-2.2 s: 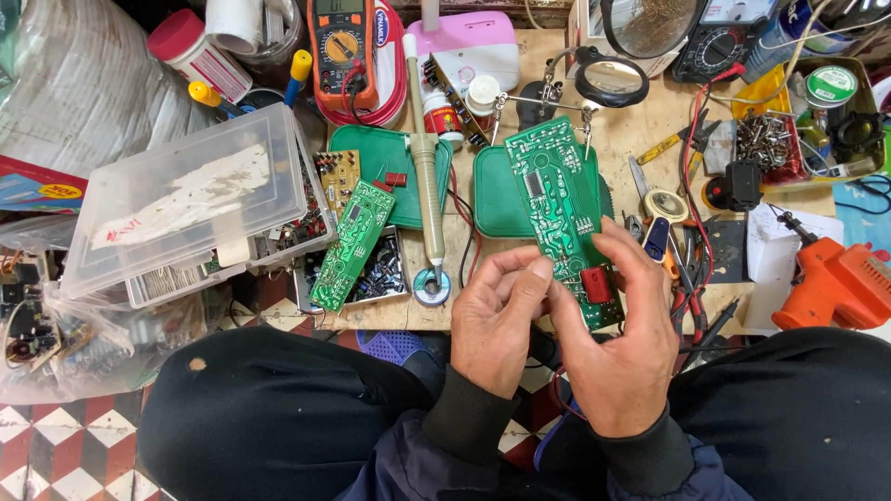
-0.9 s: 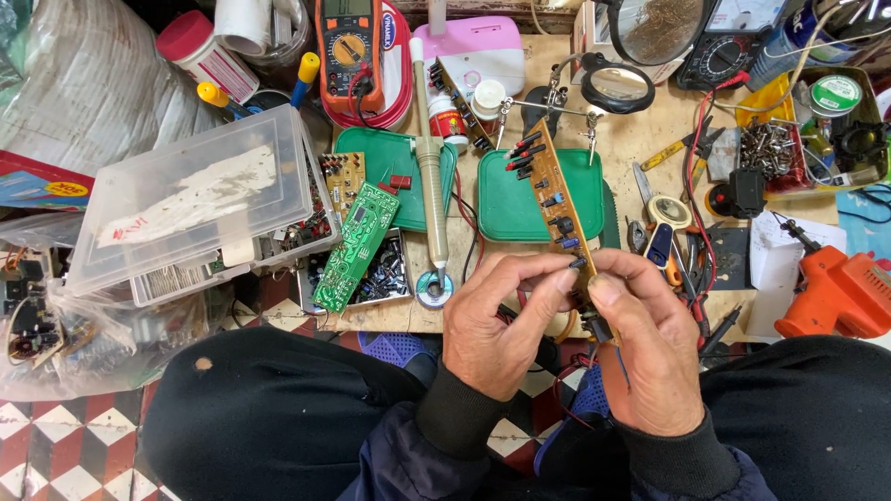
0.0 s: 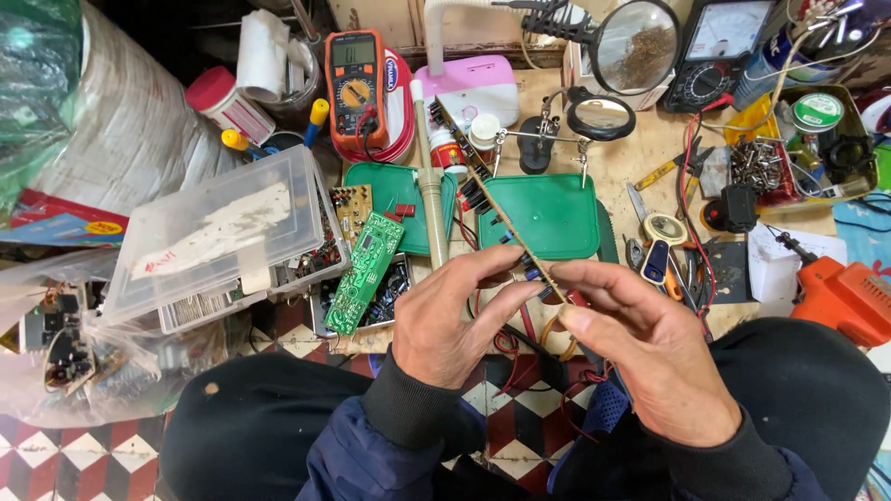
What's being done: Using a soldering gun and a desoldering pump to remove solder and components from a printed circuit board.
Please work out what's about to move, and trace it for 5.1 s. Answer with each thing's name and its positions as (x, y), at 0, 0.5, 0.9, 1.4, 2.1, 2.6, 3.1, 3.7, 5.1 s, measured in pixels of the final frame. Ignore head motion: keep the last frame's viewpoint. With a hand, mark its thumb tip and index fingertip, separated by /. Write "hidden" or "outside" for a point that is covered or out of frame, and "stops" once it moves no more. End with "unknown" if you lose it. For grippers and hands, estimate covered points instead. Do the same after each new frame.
long green and tan circuit board: (518, 244) (519, 243) (524, 242) (530, 240) (520, 237) (521, 238) (528, 235) (534, 235) (522, 246)
orange soldering gun: (842, 301) (842, 301) (842, 301) (842, 301) (842, 301) (842, 301) (842, 301) (842, 301) (881, 361)
left hand: (533, 290)/(513, 250) (529, 292)/(509, 252) (522, 290)/(510, 269) (524, 302)/(521, 279) (525, 299)/(521, 278) (522, 297)/(520, 278) (522, 300)/(521, 279) (516, 296)/(514, 278) (522, 275)/(501, 260)
right hand: (573, 322)/(556, 270) (565, 325)/(554, 274) (563, 318)/(564, 267) (544, 316)/(562, 269) (551, 315)/(559, 267) (547, 316)/(558, 268) (541, 314)/(566, 261) (552, 335)/(584, 266) (822, 308)/(854, 269)

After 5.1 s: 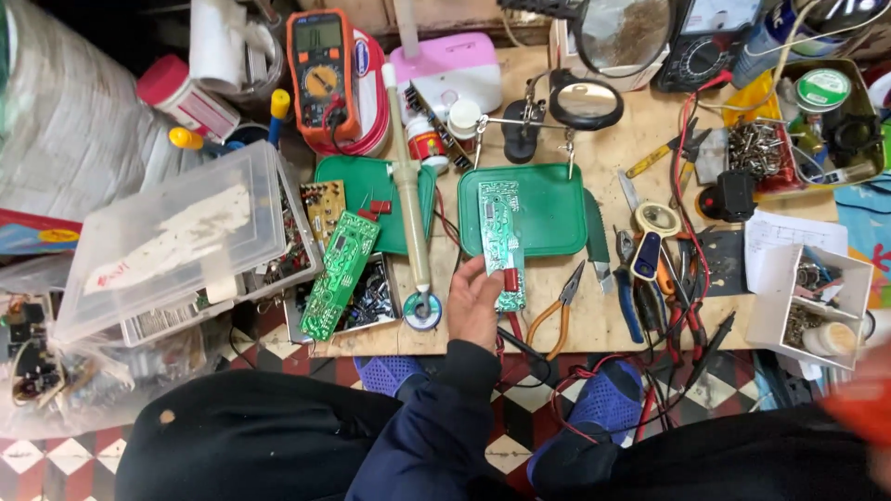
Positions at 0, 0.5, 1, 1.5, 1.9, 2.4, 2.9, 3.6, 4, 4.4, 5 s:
orange soldering gun: (863, 401) (622, 320) (606, 325) (609, 323) (610, 325) (606, 326) stops
left hand: (501, 275)/(481, 258) (490, 283)/(480, 268) (487, 282)/(476, 261) (498, 280)/(489, 267) stops
right hand: (804, 331)/(842, 288) (559, 344)/(566, 334) (549, 351)/(558, 343) (553, 347)/(562, 340) (552, 349)/(561, 340) (550, 351)/(558, 342) (547, 351)/(555, 340) (548, 350)/(553, 343) (548, 349)/(553, 346) (547, 349)/(554, 342) (545, 351)/(558, 338)

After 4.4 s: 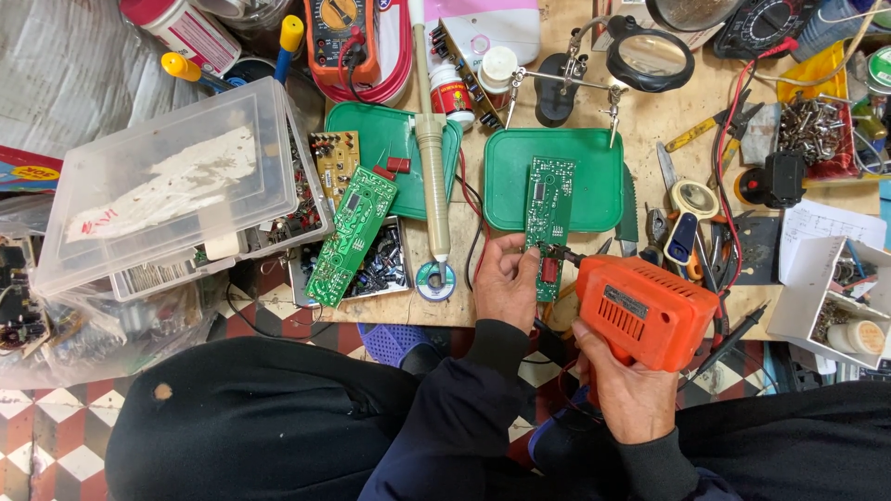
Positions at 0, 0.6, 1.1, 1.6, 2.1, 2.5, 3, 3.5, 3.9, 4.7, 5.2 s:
orange soldering gun: (643, 312) (642, 313) (646, 310) (685, 319) (667, 314) (664, 315) (647, 311) (649, 308) (642, 310) (635, 308) (632, 309)
right hand: (585, 332)/(592, 325) (582, 334)/(597, 321) (585, 334)/(595, 323) (609, 330)/(619, 320) (600, 330)/(606, 321) (599, 332)/(605, 319) (586, 335)/(591, 328) (587, 329)/(592, 320) (582, 333)/(586, 326) (578, 330)/(582, 325) (574, 330)/(578, 323)

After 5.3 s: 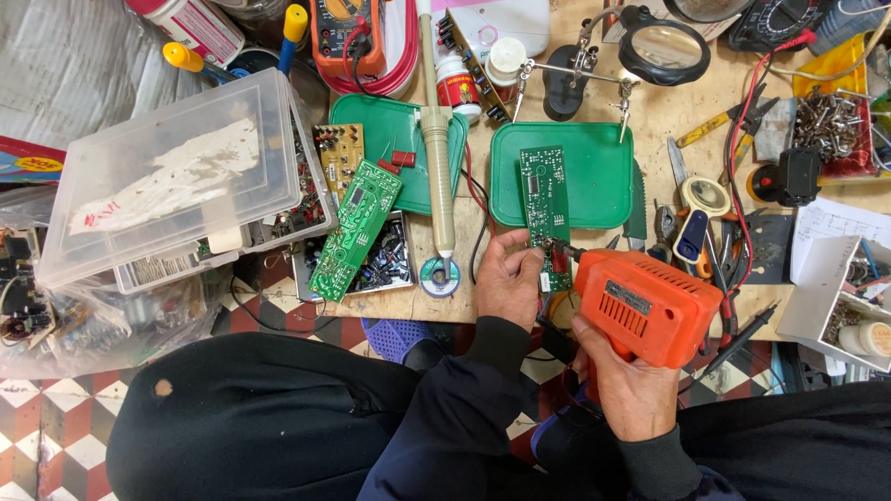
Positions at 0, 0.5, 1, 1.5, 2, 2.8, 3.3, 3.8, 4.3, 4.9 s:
long green and tan circuit board: (546, 217) (547, 217) (546, 217) (550, 216) (552, 211) (561, 215) (589, 234) (597, 236) (626, 227) (636, 221)
orange soldering gun: (646, 308) (648, 308) (646, 307) (647, 305) (641, 306) (762, 320) (861, 313) outside outside outside
left hand: (539, 259)/(526, 236) (539, 259)/(528, 237) (539, 259)/(527, 236) (540, 258)/(528, 234) (539, 256)/(532, 231) (547, 259)/(536, 232) (573, 271)/(561, 243) (582, 274)/(563, 240) (607, 283)/(587, 237) (616, 299)/(610, 262)
right hand: (584, 327)/(590, 322) (586, 327)/(590, 321) (585, 329)/(591, 322) (585, 328)/(591, 321) (584, 330)/(605, 301) (698, 320)/(687, 308) (826, 296)/(775, 295) outside/(868, 306) outside (616, 327)/(640, 249)

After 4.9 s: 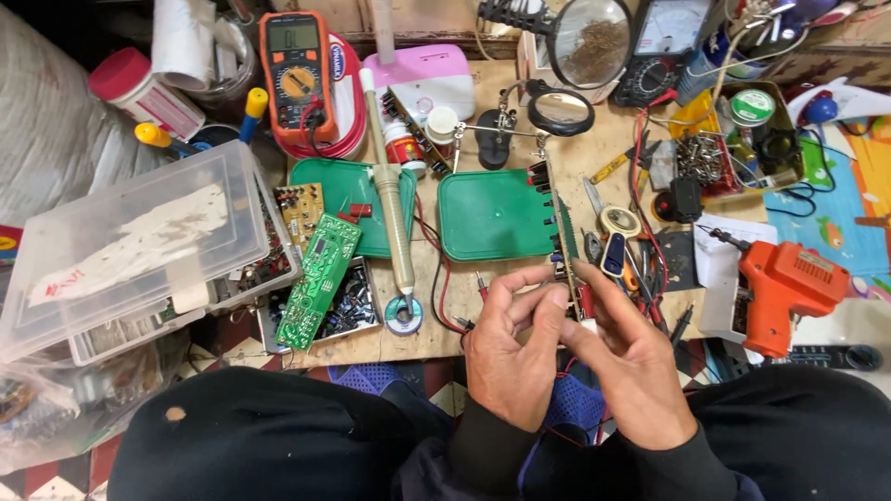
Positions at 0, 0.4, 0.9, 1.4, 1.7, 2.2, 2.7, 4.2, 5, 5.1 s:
long green and tan circuit board: (564, 244) (543, 245) (524, 260) (521, 262) (512, 267) (512, 271) (511, 270) (523, 262) (531, 266) (532, 266)
tiny dark electronic component: hidden hidden (539, 290) (539, 297) (531, 303) (530, 305) (528, 306) (541, 295) hidden hidden
left hand: (559, 306)/(550, 277) (542, 296)/(542, 275) (524, 298)/(527, 278) (525, 307)/(529, 289) (516, 311)/(521, 295) (516, 307)/(517, 299) (516, 307)/(515, 299) (525, 306)/(524, 287) (522, 312)/(525, 296) (524, 315)/(527, 301)
right hand: (565, 334)/(573, 268) (570, 329)/(549, 280) (564, 334)/(543, 287) (566, 339)/(543, 291) (559, 347)/(535, 296) (557, 349)/(533, 297) (552, 350)/(534, 295) (562, 332)/(545, 286) (557, 346)/(549, 286) (558, 350)/(550, 287)

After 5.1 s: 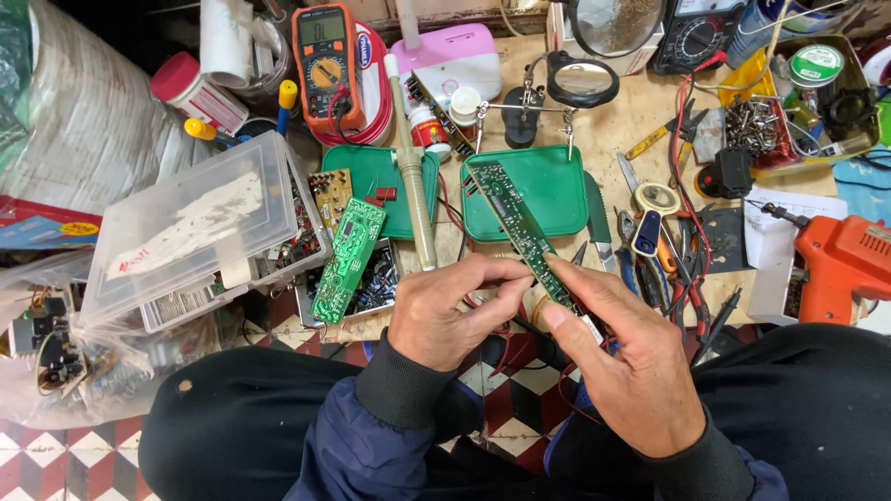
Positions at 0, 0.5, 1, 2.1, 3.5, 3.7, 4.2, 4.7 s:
long green and tan circuit board: (526, 241) (522, 235) (501, 234) (542, 212) (512, 229) (514, 225) (536, 210) (543, 217)
tiny dark electronic component: hidden hidden hidden hidden hidden hidden (531, 266) (505, 251)
left hand: (519, 289)/(521, 274) (516, 291)/(518, 277) (504, 291)/(501, 279) (497, 277)/(496, 265) (507, 274)/(506, 262) (513, 276)/(509, 264) (524, 284)/(516, 272) (494, 262)/(493, 260)
right hand: (551, 323)/(545, 261) (550, 327)/(551, 262) (538, 332)/(539, 253) (586, 283)/(565, 239) (547, 309)/(543, 260) (545, 312)/(544, 257) (576, 284)/(557, 245) (596, 262)/(547, 251)

